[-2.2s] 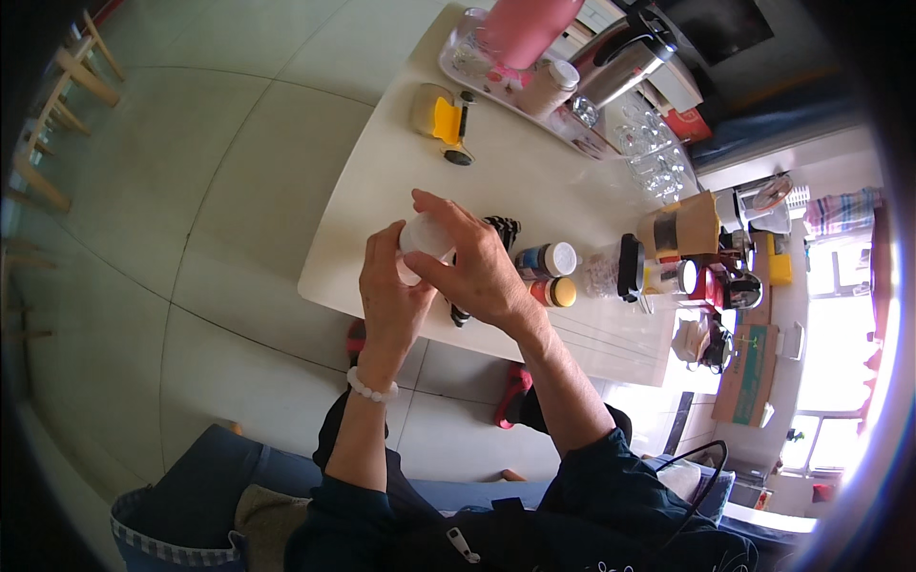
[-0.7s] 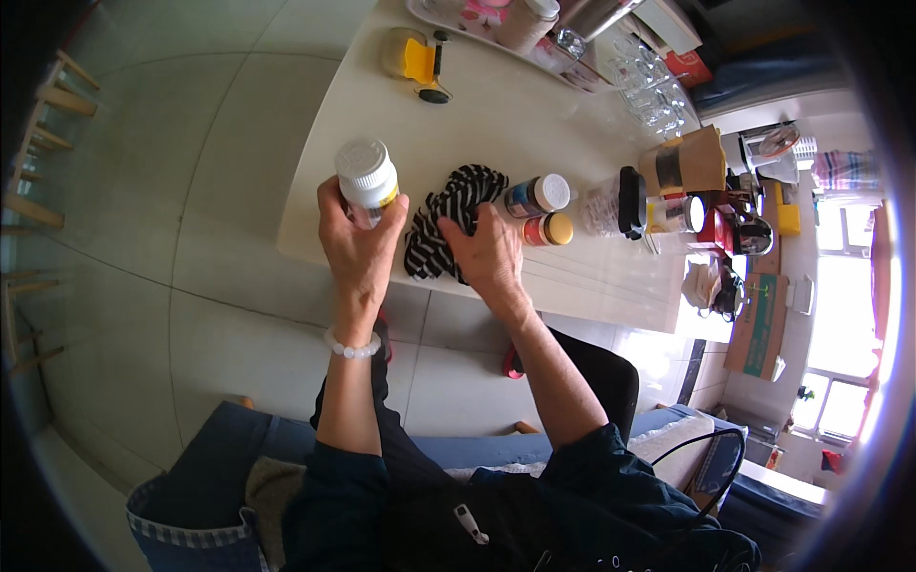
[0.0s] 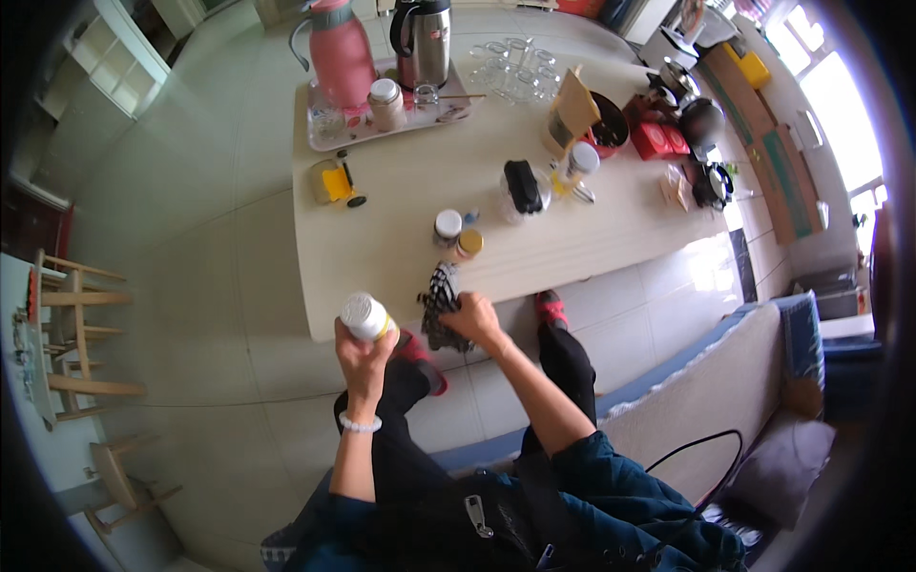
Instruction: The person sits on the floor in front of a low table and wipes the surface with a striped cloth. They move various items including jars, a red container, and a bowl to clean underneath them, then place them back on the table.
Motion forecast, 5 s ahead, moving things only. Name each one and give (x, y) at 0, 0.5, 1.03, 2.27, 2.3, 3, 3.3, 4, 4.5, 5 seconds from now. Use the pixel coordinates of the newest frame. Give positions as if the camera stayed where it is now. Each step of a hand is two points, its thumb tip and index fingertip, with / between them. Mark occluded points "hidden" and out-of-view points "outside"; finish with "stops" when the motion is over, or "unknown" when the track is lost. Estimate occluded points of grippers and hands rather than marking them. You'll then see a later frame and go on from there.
white pill bottle with yellow label: (368, 319) (426, 420) (482, 469) (506, 405) (513, 403) (395, 269) (383, 150) (405, 152) stops
black and white striped cloth: (445, 307) (476, 437) (509, 477) (514, 413) (519, 414) (477, 357) (462, 361) (463, 358) (472, 351) (469, 351)
pale pink tumbler with white lid: (386, 104) (386, 104) (386, 104) (386, 104) (386, 104) (386, 104) (386, 104) (386, 104) (389, 103) (352, 111)
left hand: (393, 330)/(367, 313) (441, 424)/(411, 407) (500, 469)/(489, 447) (523, 419)/(491, 393) (522, 416)/(489, 390) (418, 279)/(399, 260) (399, 162)/(383, 148) (384, 127)/(351, 112) (398, 101)/(377, 89) (353, 101)/(327, 85)
right hand: (443, 316)/(455, 309) (472, 435)/(469, 401) (500, 469)/(502, 448) (495, 375)/(473, 373) (494, 376)/(472, 375) (461, 333)/(457, 354) (444, 352)/(451, 359) (446, 351)/(457, 355) (457, 349)/(467, 353) (455, 343)/(458, 348)

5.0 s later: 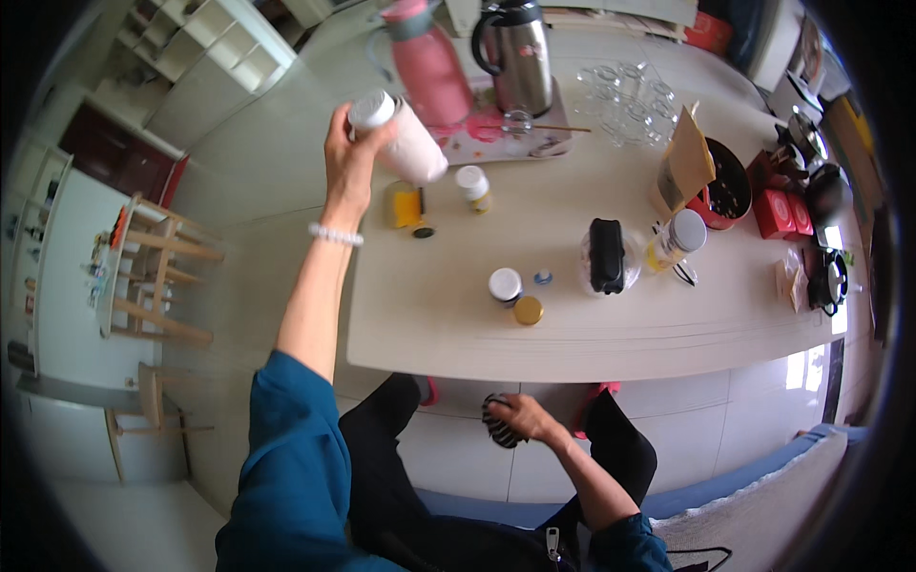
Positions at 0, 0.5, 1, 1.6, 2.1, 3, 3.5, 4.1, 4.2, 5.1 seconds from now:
black and white striped cloth: (501, 420) (501, 467) (428, 569) outside (479, 557) (509, 470) (507, 441) stops
pale pink tumbler with white lid: (399, 139) (404, 512) outside outside (483, 567) (400, 392) (419, 184) (434, 173) (432, 173) (437, 183)
left hand: (396, 128)/(376, 107) (407, 516)/(411, 470) outside/(467, 513) outside outside/(498, 569) (416, 418)/(399, 374) (439, 192)/(405, 169) (442, 176)/(413, 148) (440, 176)/(413, 150) (446, 184)/(436, 153)
right hand: (491, 406)/(496, 410) (513, 478)/(499, 456) outside/(437, 565) outside/(469, 569) (473, 558)/(472, 542) (501, 463)/(509, 457) (499, 435)/(508, 434) stops

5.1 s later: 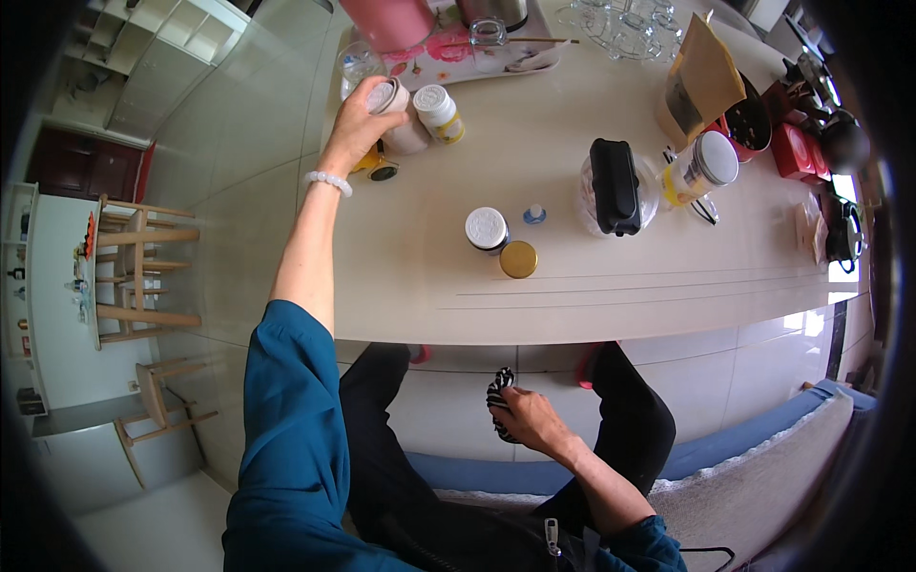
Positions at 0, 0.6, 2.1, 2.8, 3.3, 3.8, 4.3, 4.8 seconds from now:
white pill bottle with yellow label: (439, 114) (439, 114) (439, 114) (439, 114) (439, 114) (433, 105) (427, 87) (429, 89)
pale pink tumbler with white lid: (396, 117) (397, 115) (391, 115) (391, 115) (391, 115) (391, 115) (386, 99) (389, 103)
dark bottle with blue label and white cap: (487, 230) (487, 230) (480, 140) (486, 122) (471, 101) stops
left hand: (405, 116)/(392, 82) (407, 123)/(381, 69) (501, 156)/(475, 144) (517, 159)/(510, 144) (483, 149)/(480, 129) (457, 154)/(453, 129) (447, 136)/(440, 115) (486, 152)/(487, 125)

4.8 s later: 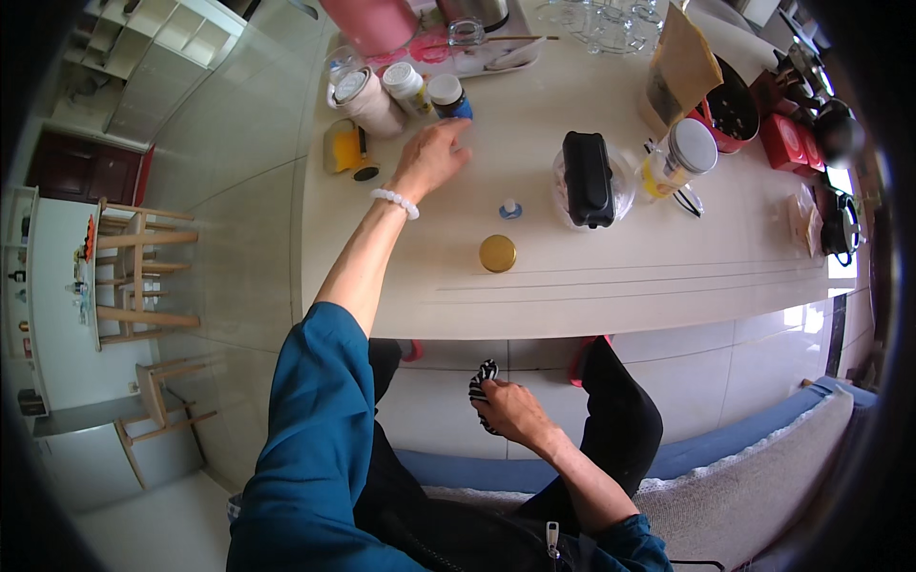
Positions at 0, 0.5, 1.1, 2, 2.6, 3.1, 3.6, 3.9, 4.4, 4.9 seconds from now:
black and white striped cloth: (484, 396) (483, 395) (497, 378) (444, 494) (487, 533) (455, 543) (445, 533) (452, 531) (462, 496) (485, 418)
small jar with gold lid and red label: (497, 255) (497, 255) (497, 255) (438, 507) (446, 562) (417, 569) (412, 544) (415, 554) (421, 518) (411, 440)
left hand: (466, 150)/(468, 123) (464, 132)/(456, 105) (514, 285)/(483, 238) (470, 502)/(473, 481) (464, 545)/(459, 534) (445, 557)/(443, 540) (424, 532)/(437, 512) (425, 540)/(450, 529) (451, 513)/(450, 483) (425, 438)/(423, 400)
right hand: (476, 402)/(487, 397) (476, 402)/(487, 397) (487, 380)/(501, 376) (449, 511)/(454, 487) (466, 525)/(464, 503) (455, 548)/(448, 521) (443, 541)/(446, 522) (470, 530)/(448, 512) (459, 504)/(459, 486) (473, 405)/(475, 400)

